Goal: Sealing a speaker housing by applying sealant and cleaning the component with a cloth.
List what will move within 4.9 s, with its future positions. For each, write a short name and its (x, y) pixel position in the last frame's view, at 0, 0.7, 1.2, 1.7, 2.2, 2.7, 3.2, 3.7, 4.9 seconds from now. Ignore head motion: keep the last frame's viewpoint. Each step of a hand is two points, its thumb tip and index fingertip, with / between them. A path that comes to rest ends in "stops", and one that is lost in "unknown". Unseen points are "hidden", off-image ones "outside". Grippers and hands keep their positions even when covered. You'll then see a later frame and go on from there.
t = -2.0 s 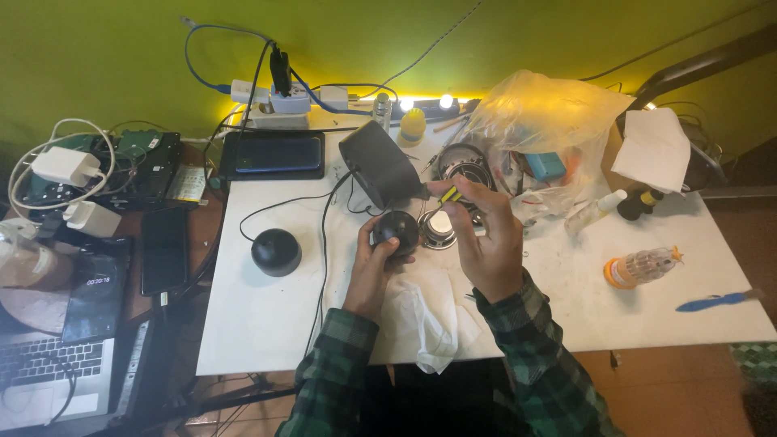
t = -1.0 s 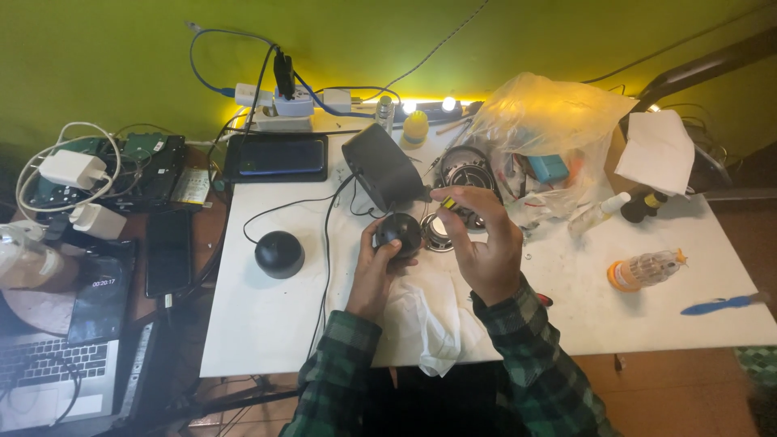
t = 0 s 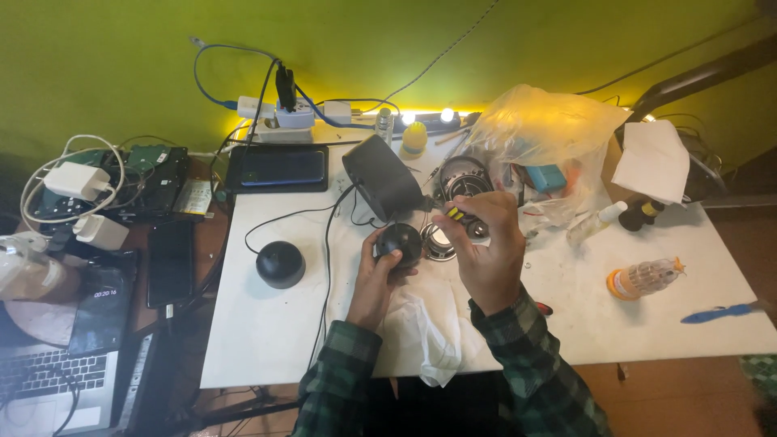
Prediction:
yellow and black screwdriver: (448, 218) (438, 212) (443, 214) (441, 211) (440, 217) (448, 215) (447, 215) (450, 229) (300, 310)
left hand: (397, 254)/(385, 230) (397, 251)/(385, 227) (397, 250)/(386, 227) (396, 254)/(385, 231) (396, 250)/(385, 227) (393, 246)/(385, 227) (392, 248)/(382, 229) (393, 243)/(378, 223) (360, 236)/(387, 229)
right hand: (437, 215)/(457, 202) (446, 214)/(442, 193) (450, 214)/(453, 196) (443, 217)/(443, 190) (444, 221)/(450, 197) (457, 222)/(468, 195) (457, 224)/(465, 196) (461, 236)/(490, 215) (282, 308)/(277, 299)

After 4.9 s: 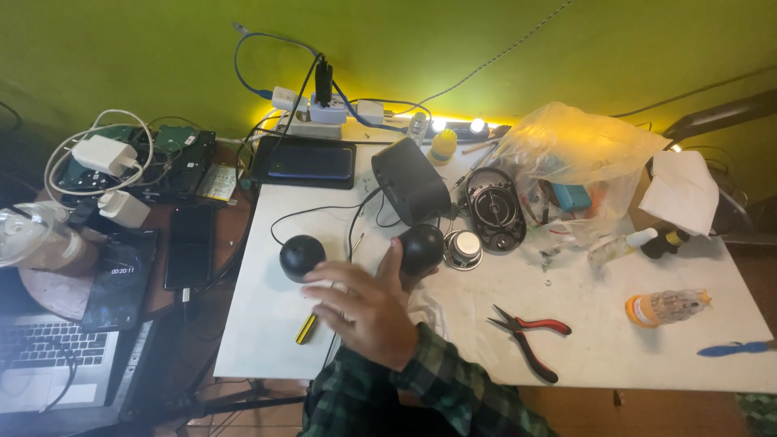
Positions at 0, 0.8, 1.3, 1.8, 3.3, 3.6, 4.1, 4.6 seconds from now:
small rounded black speaker housing: (420, 248) (422, 244) (417, 245) (430, 245) (439, 260) (445, 265) (446, 264) (439, 269)
left hand: (393, 238)/(416, 233) (430, 248)/(407, 219) (404, 245)/(388, 237) (411, 247)/(404, 241) (407, 248)/(415, 232) (414, 253)/(407, 226) (416, 253)/(411, 226) (416, 252)/(420, 240)
right hand: (313, 303)/(309, 294) (430, 248)/(438, 227) (407, 271)/(434, 228) (431, 255)/(445, 229) (470, 253)/(447, 244) (481, 251)/(451, 241) (477, 245)/(445, 237) (476, 249)/(434, 239)

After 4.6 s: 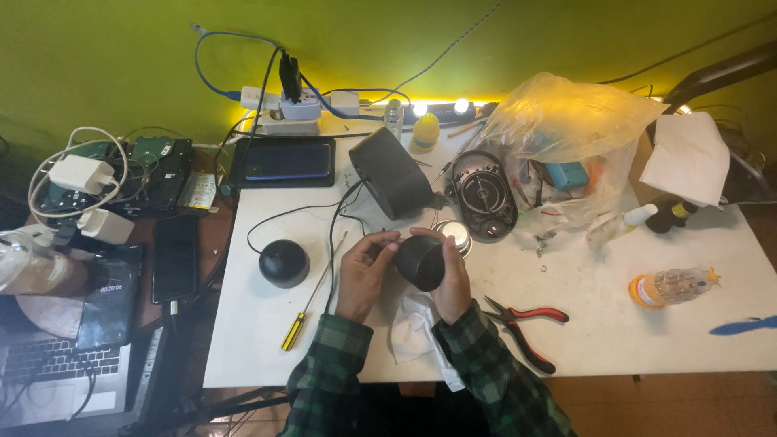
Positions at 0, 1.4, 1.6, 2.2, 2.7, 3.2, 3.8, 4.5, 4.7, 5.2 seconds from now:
small rounded black speaker housing: (420, 261) (413, 258) (408, 257) (412, 259) (405, 256) (396, 255) (412, 246) (400, 236) (407, 233) (410, 229)
left hand: (395, 246)/(398, 233) (384, 242)/(384, 227) (377, 239)/(381, 228) (385, 238)/(394, 243) (369, 232)/(379, 236) (362, 233)/(374, 235) (379, 239)/(391, 231) (377, 241)/(378, 226) (391, 243)/(384, 218) (406, 254)/(389, 214)
right hand: (457, 238)/(415, 230) (443, 241)/(420, 227) (434, 245)/(416, 227) (426, 259)/(415, 228) (406, 263)/(407, 226) (396, 276)/(400, 237) (388, 261)/(427, 249) (409, 263)/(426, 217) (414, 262)/(433, 218) (420, 258)/(439, 216)

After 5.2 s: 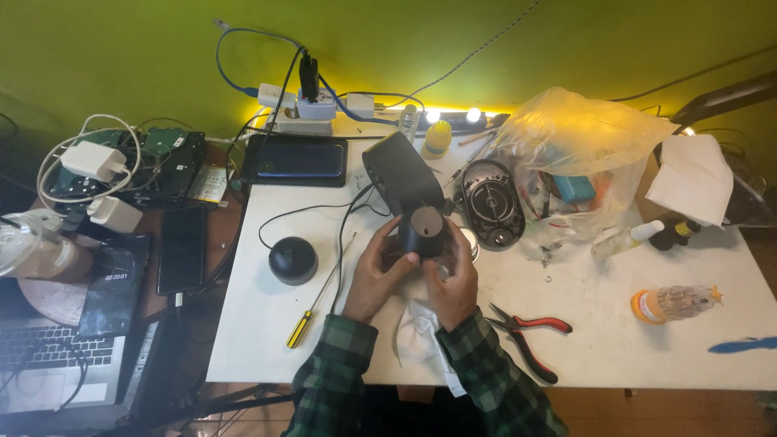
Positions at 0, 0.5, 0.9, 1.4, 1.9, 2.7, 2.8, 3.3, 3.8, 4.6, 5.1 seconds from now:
small rounded black speaker housing: (422, 232) (416, 234) (416, 237) (418, 241) (412, 244) (383, 235) (391, 238) (418, 252) (423, 249) (440, 256) (433, 248)
large white tissue: (421, 340) (421, 340) (421, 340) (421, 340) (421, 340) (438, 346) (442, 331) (314, 285) (336, 284) (336, 288) (287, 295)
left hand: (419, 256)/(402, 216) (406, 256)/(401, 213) (408, 253)/(403, 215) (404, 244)/(405, 218) (428, 264)/(402, 214) (406, 243)/(373, 217) (418, 250)/(381, 219) (418, 280)/(388, 235) (447, 270)/(407, 222) (464, 278)/(419, 226) (459, 278)/(411, 222)
right hand: (430, 261)/(451, 220) (411, 261)/(444, 218) (409, 263)/(440, 220) (415, 258)/(440, 224) (435, 244)/(434, 220) (449, 334)/(436, 325) (455, 314)/(443, 304) (309, 315)/(309, 295) (585, 241)/(620, 235) (367, 298)/(339, 260) (307, 293)/(286, 275)

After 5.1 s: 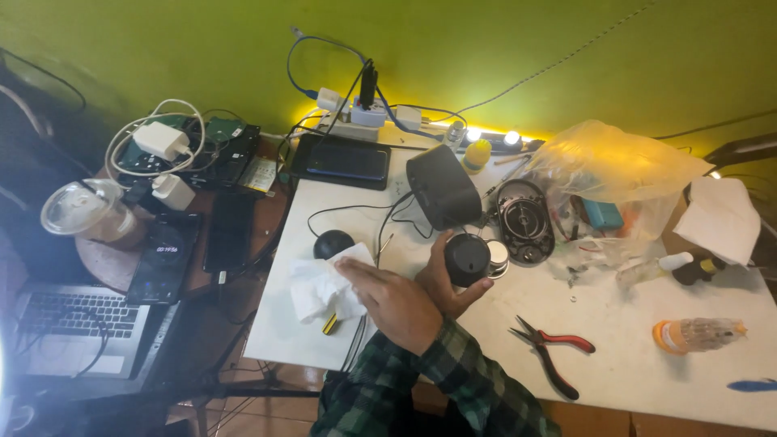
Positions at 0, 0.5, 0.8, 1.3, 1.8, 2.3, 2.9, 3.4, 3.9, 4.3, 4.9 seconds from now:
small rounded black speaker housing: (467, 259) (481, 268) (470, 255) (466, 255) (460, 257) (458, 261) (460, 265) (459, 264) (461, 264) (461, 263) (472, 256)
clear spray bottle with white nozzle: (652, 269) (652, 269) (663, 271) (578, 309) (537, 308) (494, 312) (488, 315) (491, 321) (490, 325) (502, 321) (531, 303)
left hand: (491, 289)/(448, 231) (498, 298)/(468, 242) (486, 267)/(456, 233) (475, 265)/(462, 231) (439, 254)/(460, 238) (436, 262)/(447, 241) (438, 269)/(455, 245) (437, 267)/(453, 244) (439, 255)/(456, 244) (440, 260)/(454, 240) (478, 275)/(460, 236)
right hand: (354, 285)/(336, 266) (647, 264)/(705, 265) (643, 261)/(686, 261) (602, 310)/(577, 273) (518, 304)/(562, 272) (482, 307)/(503, 291) (480, 310)/(492, 292) (483, 313)/(493, 299) (479, 318)/(490, 308) (492, 317)/(502, 299) (522, 296)/(534, 279)

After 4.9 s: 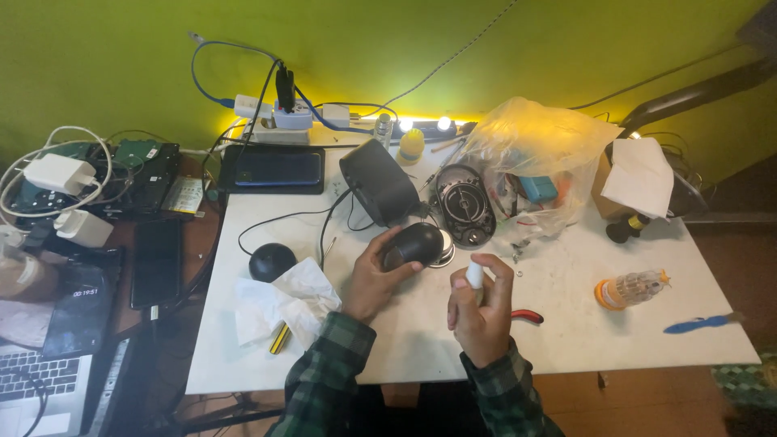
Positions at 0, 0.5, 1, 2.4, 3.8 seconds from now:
small rounded black speaker housing: (414, 246) (414, 245) (411, 244) (404, 248) (443, 252)
clear spray bottle with white nozzle: (472, 285) (462, 296) (456, 293) (578, 256) (583, 254)
left hand: (419, 265)/(401, 227) (425, 269)/(403, 231) (418, 270)/(397, 227) (426, 274)/(393, 231) (427, 259)/(447, 245)
right hand: (461, 280)/(471, 261) (447, 291)/(460, 275) (441, 291)/(453, 270) (558, 249)/(596, 238) (512, 243)/(523, 233)

